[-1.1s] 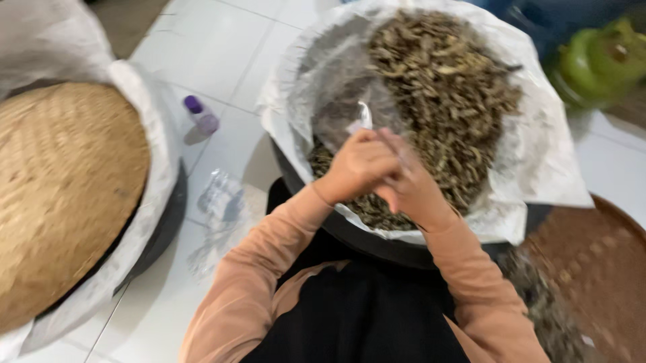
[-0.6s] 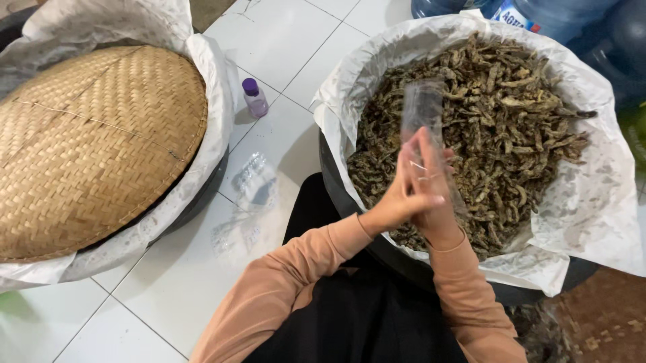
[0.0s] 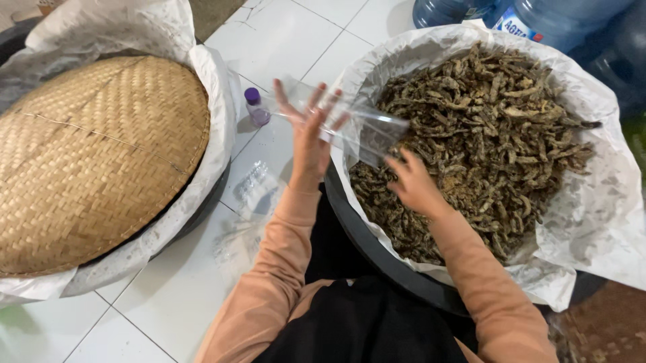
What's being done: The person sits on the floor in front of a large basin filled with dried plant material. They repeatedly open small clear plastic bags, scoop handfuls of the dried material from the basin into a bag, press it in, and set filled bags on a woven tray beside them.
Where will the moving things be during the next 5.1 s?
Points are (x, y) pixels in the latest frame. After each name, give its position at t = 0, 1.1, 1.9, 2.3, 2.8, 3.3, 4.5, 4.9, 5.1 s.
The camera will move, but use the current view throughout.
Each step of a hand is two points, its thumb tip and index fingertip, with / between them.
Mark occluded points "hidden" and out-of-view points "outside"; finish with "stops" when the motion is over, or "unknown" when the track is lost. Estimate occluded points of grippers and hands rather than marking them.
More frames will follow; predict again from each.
small clear plastic bag: (348, 126) (414, 123) (429, 130) (424, 130) (421, 128) (425, 127) (416, 124) (391, 108) (393, 115)
handful of dried brown pieces: hidden hidden (503, 115) (499, 111) (465, 112) (431, 129) (397, 126) (380, 116) (382, 120)
left hand: (324, 109)/(281, 82) (372, 113)/(384, 124) (382, 122)/(408, 129) (374, 127)/(411, 135) (368, 124)/(412, 118) (369, 125)/(412, 120) (378, 106)/(393, 97) (356, 103)/(369, 94) (361, 104)/(372, 95)
right hand: (380, 183)/(379, 154) (404, 237)/(402, 235) (485, 111)/(493, 107) (482, 105)/(499, 100) (464, 121)/(472, 98) (455, 131)/(461, 118) (421, 154)/(417, 142) (384, 187)/(392, 149) (359, 194)/(361, 169)

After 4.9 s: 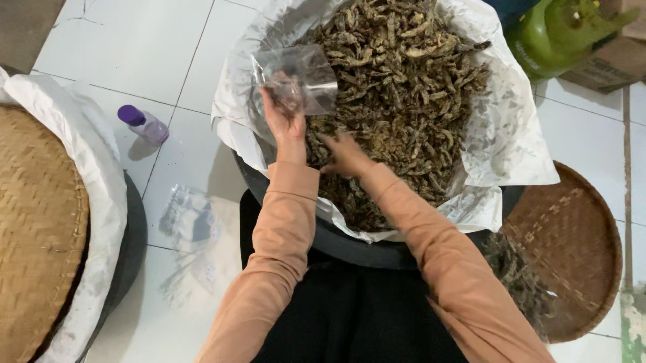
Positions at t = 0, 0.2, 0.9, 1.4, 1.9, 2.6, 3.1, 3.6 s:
small clear plastic bag: (296, 81) (301, 88) (317, 85) (315, 85) (325, 89) (327, 83) (308, 86) (320, 88)
handful of dried brown pieces: (288, 93) (291, 96) (304, 98) (309, 98) hidden hidden hidden hidden
handful of dried brown pieces: hidden hidden (404, 96) (351, 76) (362, 87) (330, 91) hidden hidden
left hand: (257, 86)/(267, 71) (262, 86)/(271, 72) (274, 89)/(289, 77) (282, 95)/(294, 79) (290, 94)/(305, 78) (302, 83)/(318, 71) (276, 85)/(291, 69) (282, 89)/(297, 77)
right hand: (318, 167)/(313, 125) (297, 181)/(289, 154) (393, 109)/(400, 95) (352, 88)/(359, 73) (361, 87)/(375, 64) (347, 97)/(344, 84) (340, 174)/(331, 138) (363, 127)/(368, 103)

